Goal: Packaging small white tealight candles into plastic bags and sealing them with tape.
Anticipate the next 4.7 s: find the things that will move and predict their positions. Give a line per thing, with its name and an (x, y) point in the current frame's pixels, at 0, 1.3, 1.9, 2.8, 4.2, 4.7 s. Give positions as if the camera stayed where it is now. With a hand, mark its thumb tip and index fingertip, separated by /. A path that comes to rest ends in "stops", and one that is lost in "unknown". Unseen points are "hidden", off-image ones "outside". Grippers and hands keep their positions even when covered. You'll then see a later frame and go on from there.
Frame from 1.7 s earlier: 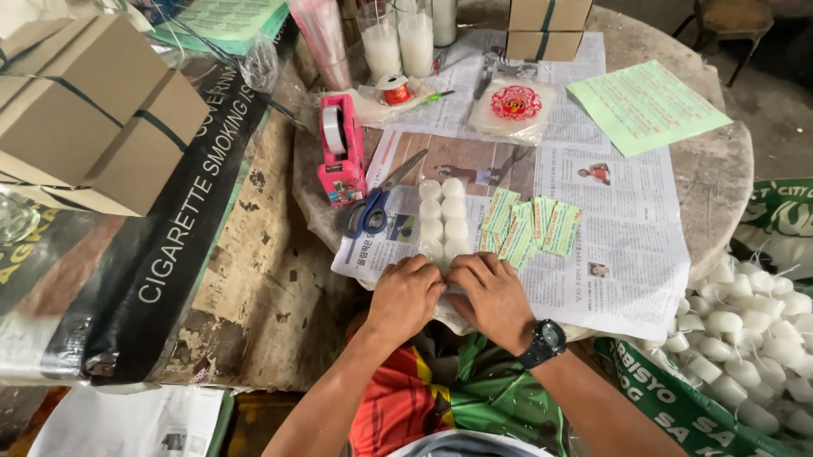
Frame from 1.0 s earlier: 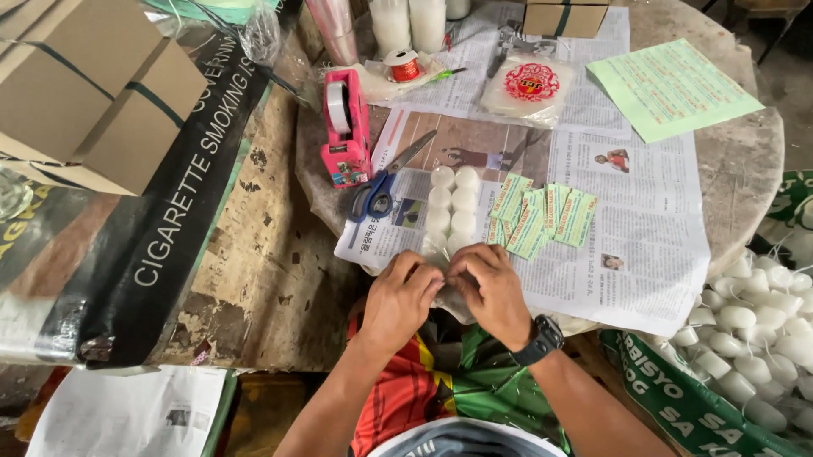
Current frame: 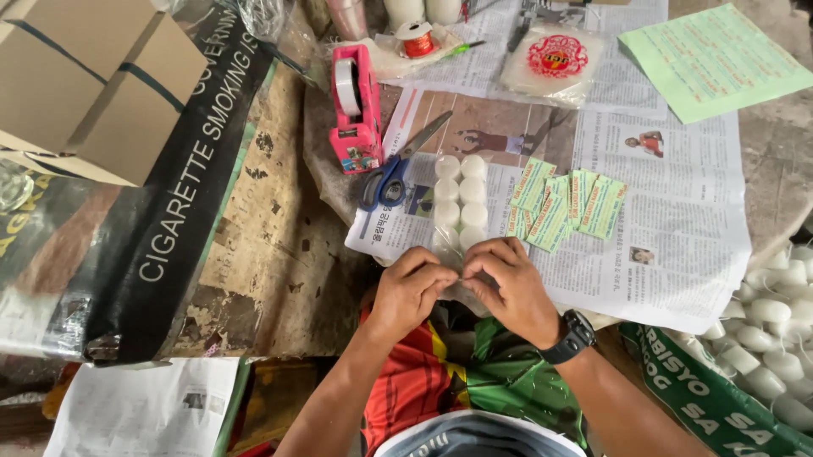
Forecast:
clear bag of white tealight candles with green label: (460, 212) (458, 228) (453, 220) (457, 219) (446, 246) (445, 244)
left hand: (447, 273)/(455, 274) (342, 206)/(355, 207) (337, 110)/(332, 115) (345, 164)/(340, 163) (440, 315)/(437, 318) (441, 310)/(431, 311)
right hand: (463, 278)/(468, 276) (461, 285)/(457, 283) (456, 279)/(451, 277) (457, 279)/(454, 280) (450, 311)/(447, 316) (454, 313)/(452, 313)

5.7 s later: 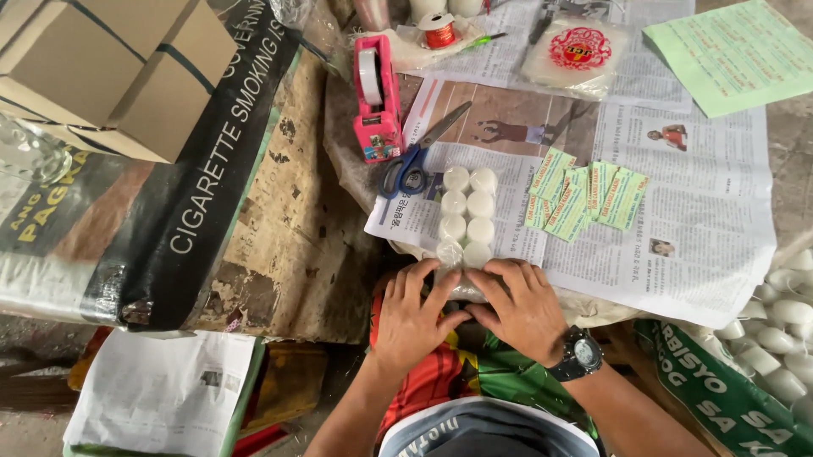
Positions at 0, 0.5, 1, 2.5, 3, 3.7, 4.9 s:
clear bag of white tealight candles with green label: (466, 225) (469, 224) (485, 168) (527, 117) (520, 121) (519, 122) (506, 117)
left hand: (469, 309)/(458, 268) (466, 264)/(465, 229) (474, 163)/(479, 143) (393, 100)/(385, 88) (372, 88)/(364, 99) (372, 142)/(375, 147) (480, 99)/(489, 112)
right hand: (469, 301)/(471, 272) (477, 261)/(477, 233) (494, 161)/(492, 126) (533, 104)/(541, 65) (534, 115)/(542, 79) (530, 119)/(539, 80) (509, 136)/(506, 95)

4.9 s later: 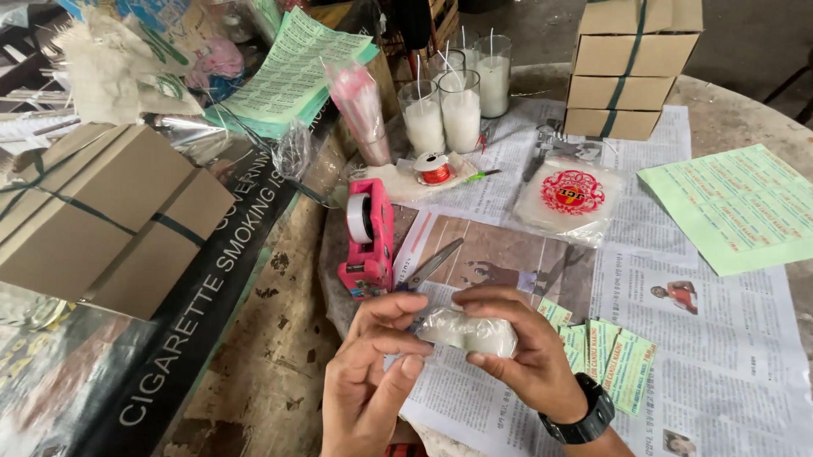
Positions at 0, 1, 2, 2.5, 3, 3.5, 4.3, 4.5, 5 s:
clear bag of white tealight candles with green label: (466, 334) (494, 314) (501, 312) (488, 313) (463, 323) (478, 317) (486, 297) (485, 297) (515, 303)
left hand: (416, 356)/(434, 353) (505, 306)/(509, 302) (508, 300)/(509, 294) (499, 284)/(481, 290) (494, 276)/(480, 290) (480, 357)/(473, 264) (470, 289)/(472, 253) (469, 288)/(467, 259) (477, 341)/(476, 317)
right hand: (469, 356)/(466, 310) (492, 322)/(500, 279) (510, 315)/(505, 282) (496, 327)/(514, 288) (492, 331)/(489, 301) (491, 332)/(491, 290) (502, 307)/(506, 262) (504, 303)/(506, 257) (558, 251)/(544, 252)

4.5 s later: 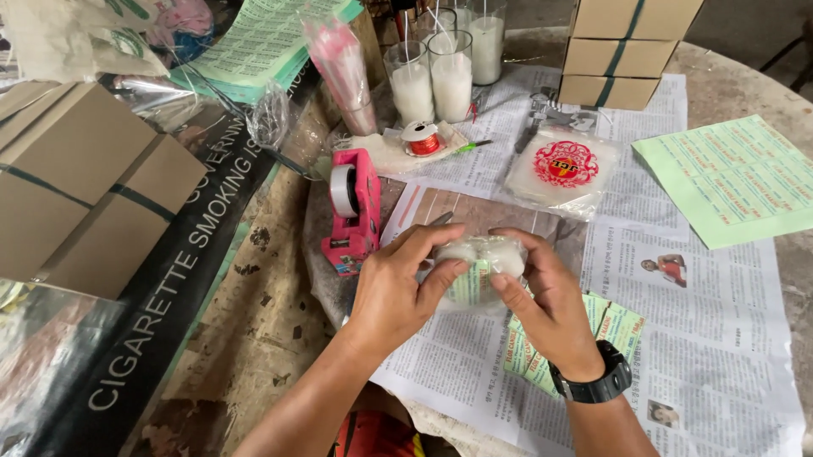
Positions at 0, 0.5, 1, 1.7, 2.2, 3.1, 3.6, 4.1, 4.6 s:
clear bag of white tealight candles with green label: (479, 270) (509, 277) (506, 282) (478, 290) (481, 299) (478, 300) (473, 309) (480, 305) (490, 277)
left hand: (462, 261)/(460, 231) (468, 315)/(466, 291) (415, 309)/(447, 299) (438, 343)/(430, 298) (440, 342)/(433, 307) (490, 359)/(449, 305) (488, 389)/(442, 322) (449, 339)/(421, 294) (333, 225)/(328, 239)
right hand: (498, 277)/(501, 228) (556, 222)/(541, 224) (554, 225)/(543, 222) (519, 240)/(509, 230) (534, 234)/(560, 196) (497, 252)/(508, 232) (493, 248)/(512, 234) (500, 257)/(493, 227) (523, 267)/(529, 229)

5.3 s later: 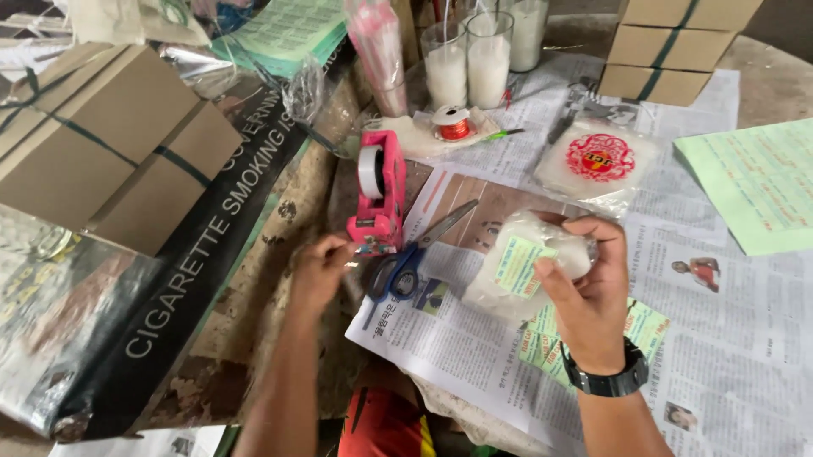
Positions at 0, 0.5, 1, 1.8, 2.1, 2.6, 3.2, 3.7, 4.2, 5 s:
clear bag of white tealight candles with green label: (525, 264) (506, 282) (510, 287) (490, 299) (487, 296) (476, 285) (472, 281) (490, 279) (514, 269) (537, 277)
left hand: (355, 249)/(352, 249) (459, 279)/(472, 280) (478, 267)/(475, 267) (470, 261)/(462, 262) (465, 256)/(458, 243) (448, 256)/(483, 250) (420, 281)/(451, 227) (463, 292)/(454, 229) (482, 253)/(498, 228) (464, 311)/(517, 284)
right hand: (537, 257)/(568, 226) (509, 292)/(531, 264) (508, 298)/(527, 271) (475, 313)/(473, 288) (480, 314)/(475, 293) (491, 294)/(492, 275) (491, 285)/(500, 260) (490, 282)/(526, 253) (493, 276)/(535, 248) (574, 240)/(554, 209)

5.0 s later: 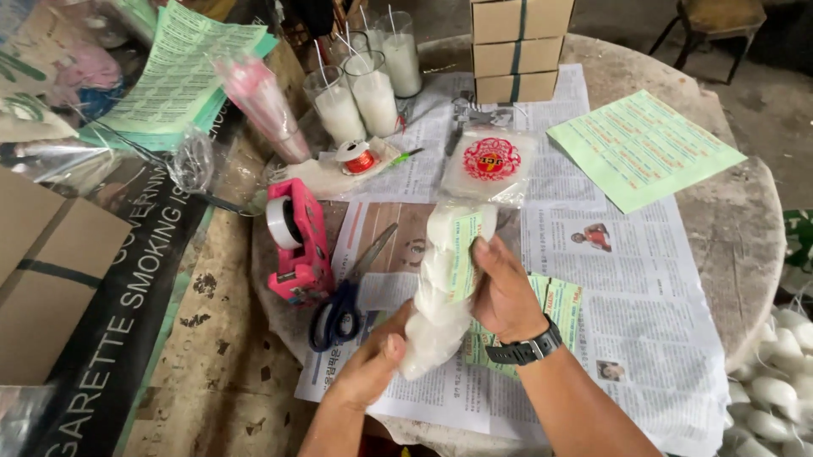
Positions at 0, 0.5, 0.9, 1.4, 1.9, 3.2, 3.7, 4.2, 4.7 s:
clear bag of white tealight candles with green label: (446, 289) (455, 272) (459, 274) (464, 247) (450, 283) (467, 111) (452, 108) (435, 137) (435, 137)
spool of red ribbon: (357, 157) (357, 157) (357, 157) (357, 157) (357, 157) (314, 181) stops
flat whitish plastic packet: (338, 175) (338, 175) (338, 175) (338, 175) (338, 175) (305, 179) (331, 182) stops
left hand: (390, 340)/(441, 297) (428, 314)/(409, 278) (428, 341)/(423, 303) (457, 327)/(438, 278) (422, 269)/(420, 268) (364, 176)/(366, 177) (468, 130)/(450, 108) (490, 194)/(488, 165) (454, 297)/(454, 272)
right hand: (475, 244)/(454, 219) (537, 214)/(462, 193) (505, 217)/(483, 205) (505, 213)/(450, 202) (492, 225)/(463, 210) (522, 219)/(485, 209) (507, 225)/(468, 215) (544, 220)/(504, 211) (546, 220)/(503, 215)

